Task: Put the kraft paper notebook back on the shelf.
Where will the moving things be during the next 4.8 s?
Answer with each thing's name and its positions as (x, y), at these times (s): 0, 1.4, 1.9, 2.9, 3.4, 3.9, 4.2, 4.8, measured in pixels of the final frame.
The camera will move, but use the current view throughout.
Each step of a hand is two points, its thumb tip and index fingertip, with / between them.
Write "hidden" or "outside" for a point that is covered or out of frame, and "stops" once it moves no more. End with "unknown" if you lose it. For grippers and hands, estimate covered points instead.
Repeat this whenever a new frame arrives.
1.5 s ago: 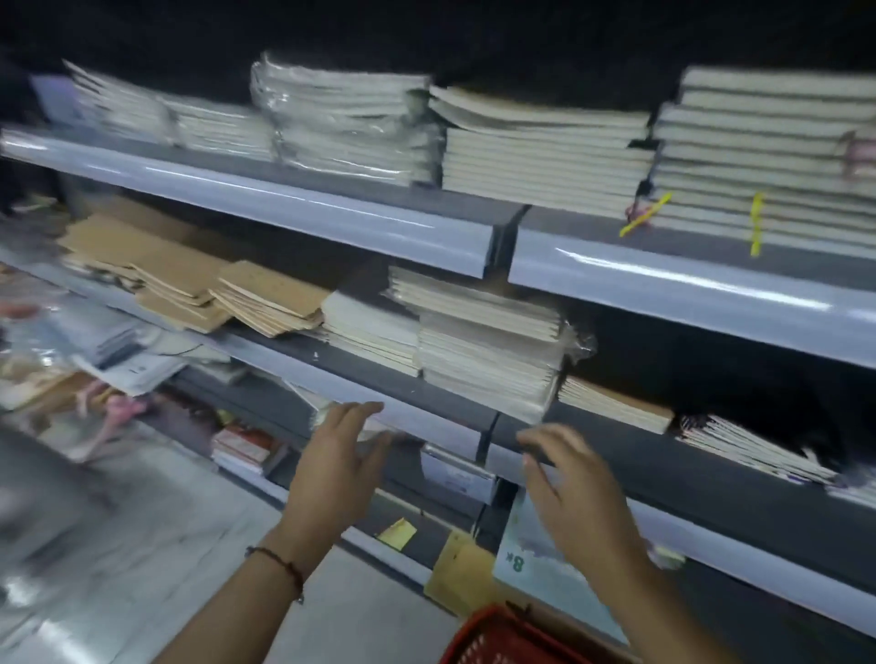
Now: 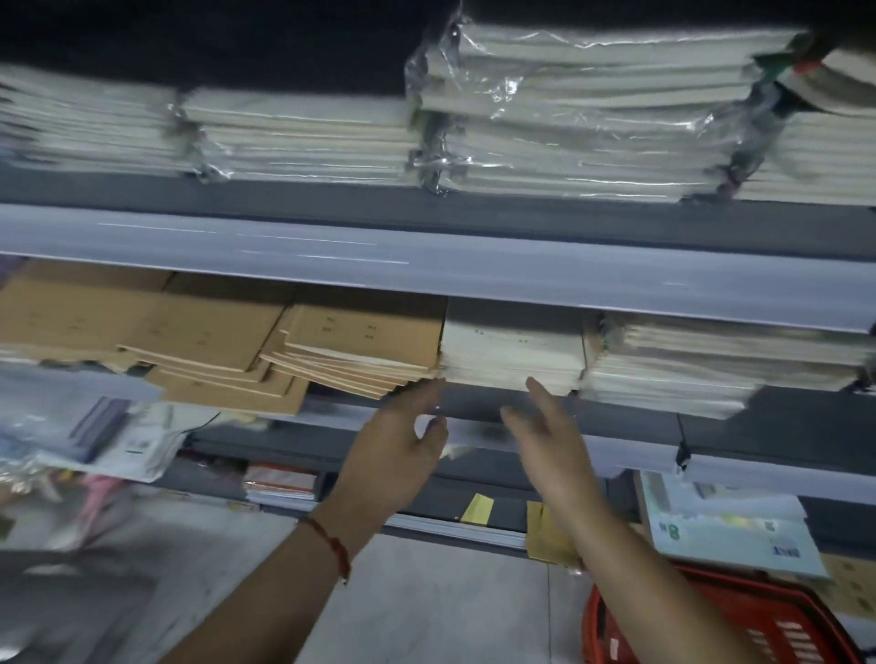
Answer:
stack of kraft paper notebooks: (363, 340) (358, 330) (354, 357) (366, 340) (370, 342) (372, 333) (372, 333) (381, 334)
stack of kraft paper notebooks: (219, 335) (219, 335) (219, 335) (219, 335) (219, 335) (219, 335) (219, 335) (247, 335)
left hand: (438, 416)/(447, 379) (331, 385)/(286, 336) (310, 399)/(296, 350) (330, 364)/(291, 303) (322, 333)/(322, 328) (339, 343)/(316, 315) (337, 348)/(300, 292) (193, 408)/(196, 358)
right hand: (505, 404)/(525, 373) (358, 388)/(388, 351) (330, 401)/(347, 330) (352, 363)/(357, 317) (363, 352)/(361, 314) (359, 355)/(358, 312) (359, 356)/(361, 314) (238, 430)/(247, 380)

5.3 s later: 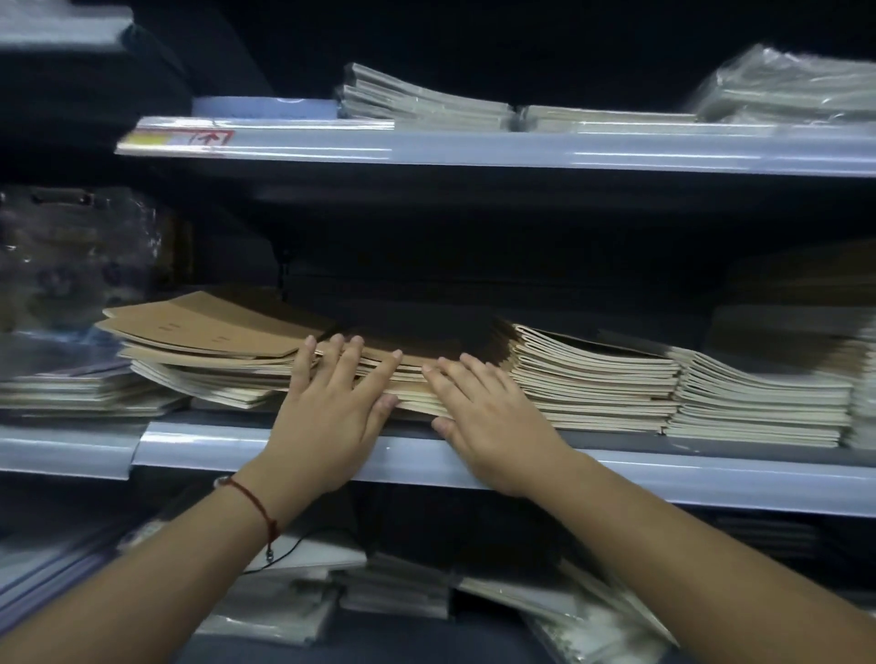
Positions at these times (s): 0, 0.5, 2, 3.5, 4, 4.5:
left hand: (389, 395)/(387, 359) (399, 377)/(375, 336) (364, 369)/(312, 371) (377, 362)/(349, 328) (360, 357)/(332, 313) (322, 360)/(310, 355)
right hand: (435, 416)/(429, 366) (433, 392)/(431, 324) (493, 410)/(500, 372) (453, 383)/(472, 349) (422, 369)/(436, 355) (438, 372)/(446, 355)

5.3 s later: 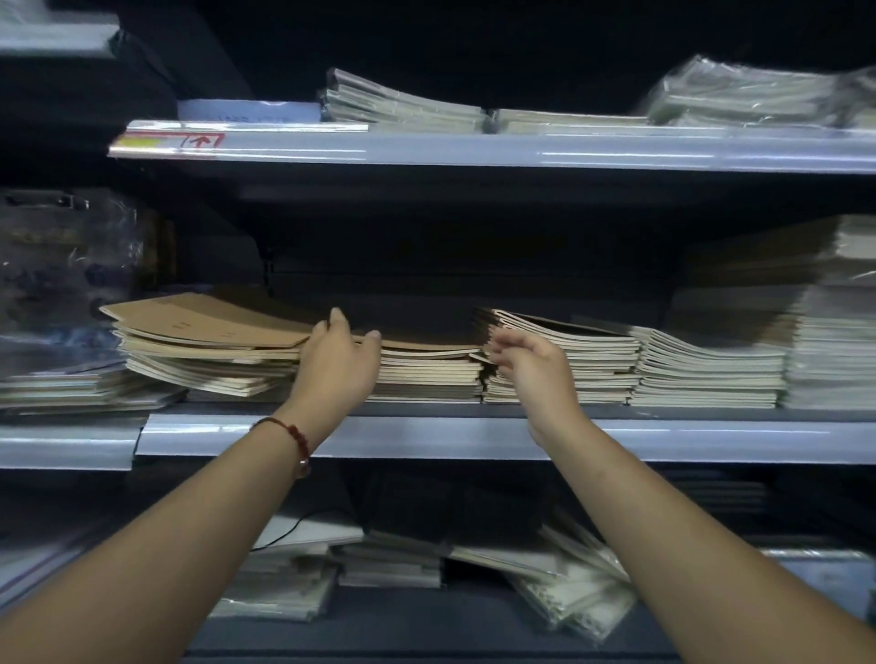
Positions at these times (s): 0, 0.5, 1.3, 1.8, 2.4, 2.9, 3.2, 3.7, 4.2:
left hand: (370, 330)/(333, 308) (367, 336)/(334, 323) (366, 311)/(341, 320) (373, 326)/(356, 330) (399, 377)/(365, 392) (375, 351)/(358, 380) (369, 364)/(328, 327) (375, 369)/(337, 329) (200, 267)/(171, 258)
right hand: (504, 354)/(487, 335) (459, 344)/(478, 348) (438, 331)/(450, 319) (429, 357)/(428, 337) (415, 377)/(431, 390) (425, 334)/(411, 350) (427, 373)/(430, 341) (435, 386)/(435, 351) (330, 318)/(341, 319)

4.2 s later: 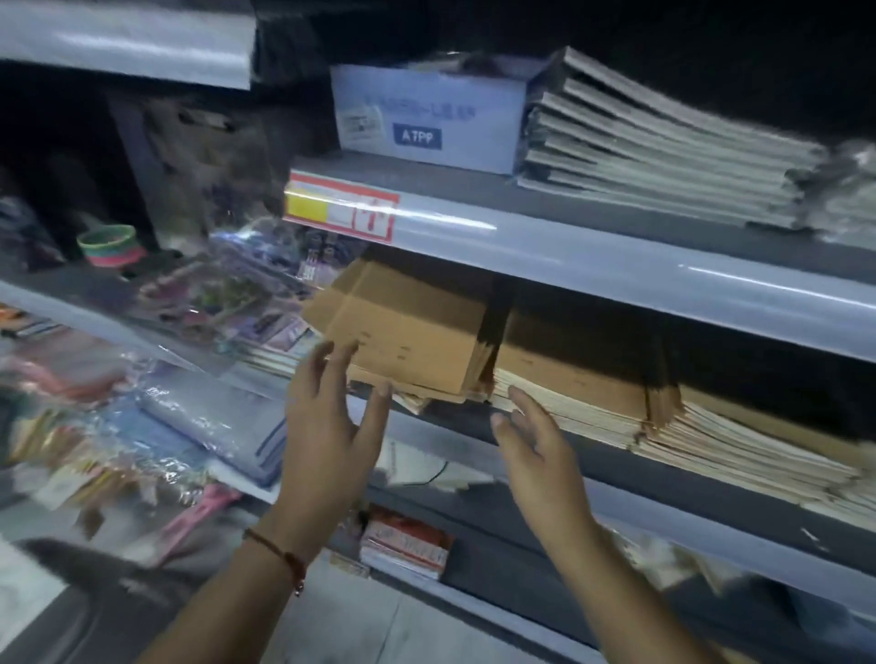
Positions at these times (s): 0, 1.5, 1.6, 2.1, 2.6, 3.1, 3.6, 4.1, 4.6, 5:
stack of kraft paper notebooks: (408, 326) (412, 323) (411, 319) (430, 321) (432, 317) (441, 314) (436, 318) (430, 319) (438, 320) (438, 320)
left hand: (383, 380)/(354, 337) (369, 377)/(352, 321) (373, 379)/(345, 311) (392, 380)/(363, 309) (396, 345)/(348, 291) (413, 356)/(363, 298) (381, 336)/(393, 352) (375, 336)/(356, 305) (399, 362)/(360, 306) (395, 354)/(375, 309)
right hand: (495, 414)/(503, 384) (377, 400)/(430, 345) (382, 392)/(425, 338) (415, 399)/(444, 333) (433, 355)/(448, 329) (460, 360)/(464, 326) (421, 370)/(412, 380) (454, 365)/(477, 341) (443, 393)/(484, 348) (439, 400)/(484, 355)

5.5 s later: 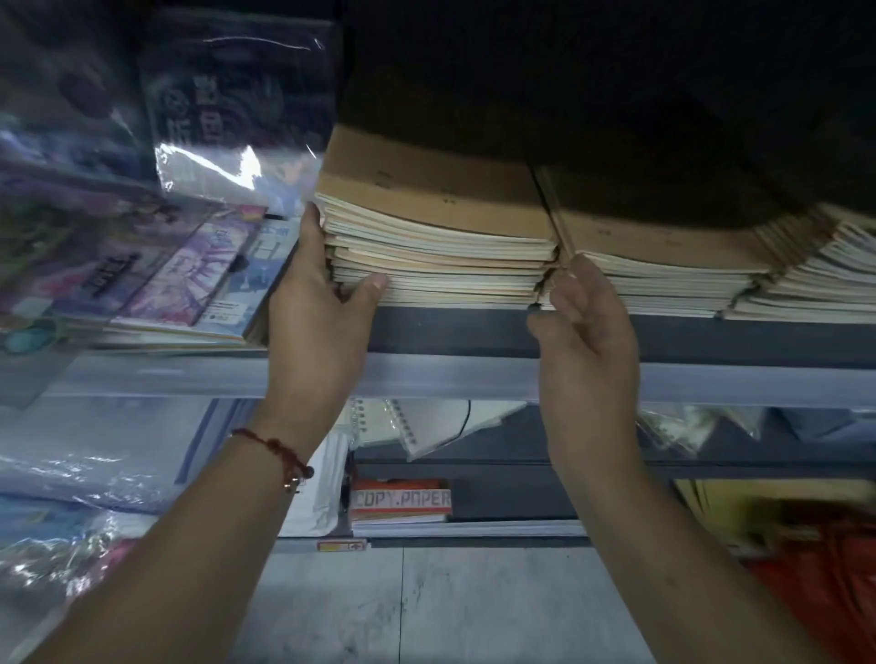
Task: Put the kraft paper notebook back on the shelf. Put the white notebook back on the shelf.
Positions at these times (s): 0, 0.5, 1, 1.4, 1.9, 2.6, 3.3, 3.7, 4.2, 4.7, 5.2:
stack of kraft paper notebooks: (438, 205) (436, 203) (438, 234) (444, 246) stops
tall stack of plastic-wrapped white notebooks: (424, 424) (424, 424) (424, 424) (424, 424) (404, 432) (405, 406) (400, 410) (403, 419) (410, 407) stops
left hand: (383, 278)/(328, 202) (378, 264)/(353, 205) (402, 258)/(364, 220) (414, 473)/(387, 434) (404, 470)/(310, 395) (378, 387)/(348, 381) (350, 400)/(299, 373) (361, 399)/(299, 381) (398, 406)/(314, 372) (395, 414)/(331, 375) (362, 404)/(334, 377)
right hand: (533, 320)/(568, 250) (509, 301)/(554, 243) (514, 329)/(522, 305) (519, 451)/(512, 435) (493, 399)/(487, 402) (453, 377)/(456, 389) (466, 381)/(454, 399) (440, 439)/(430, 437) (428, 416)/(443, 418) (465, 397)/(454, 394) (461, 411)/(488, 374)

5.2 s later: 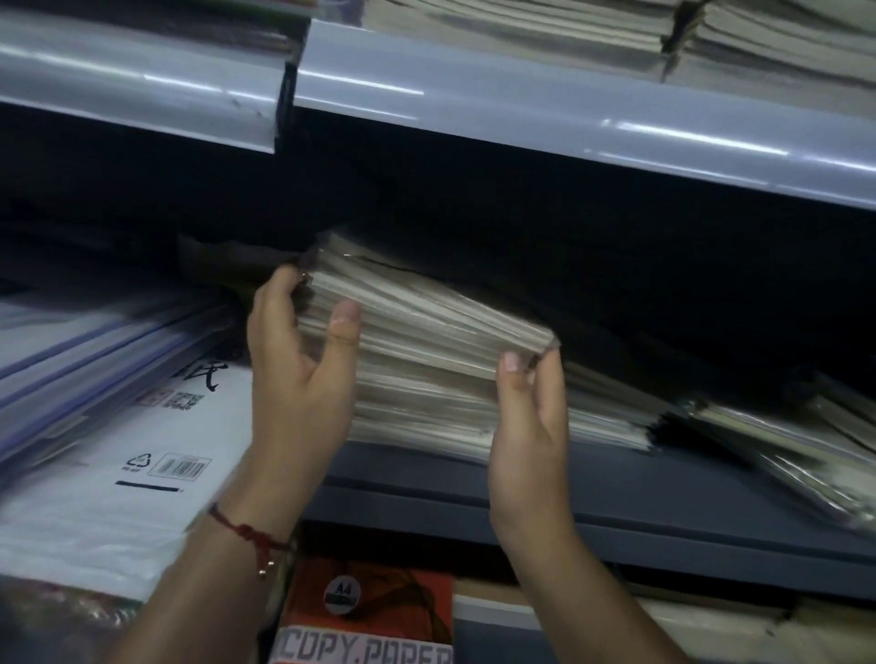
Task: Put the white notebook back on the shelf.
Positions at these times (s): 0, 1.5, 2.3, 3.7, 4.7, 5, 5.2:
tall stack of plastic-wrapped white notebooks: (418, 349) (399, 346) (424, 352) (524, 369) stops
small stack of plastic-wrapped white notebooks: (609, 404) (609, 404) (609, 404) (600, 386) (578, 380) stops
left hand: (348, 302)/(311, 266) (338, 334)/(259, 289) (303, 290)/(332, 334) (607, 437)/(576, 391) (606, 466)/(598, 425) (718, 464)/(711, 444) (710, 409)/(675, 422)
right hand: (512, 354)/(549, 326) (483, 400)/(521, 370) (546, 328)/(530, 323) (640, 421)/(644, 413) (689, 455)/(697, 435) outside outside

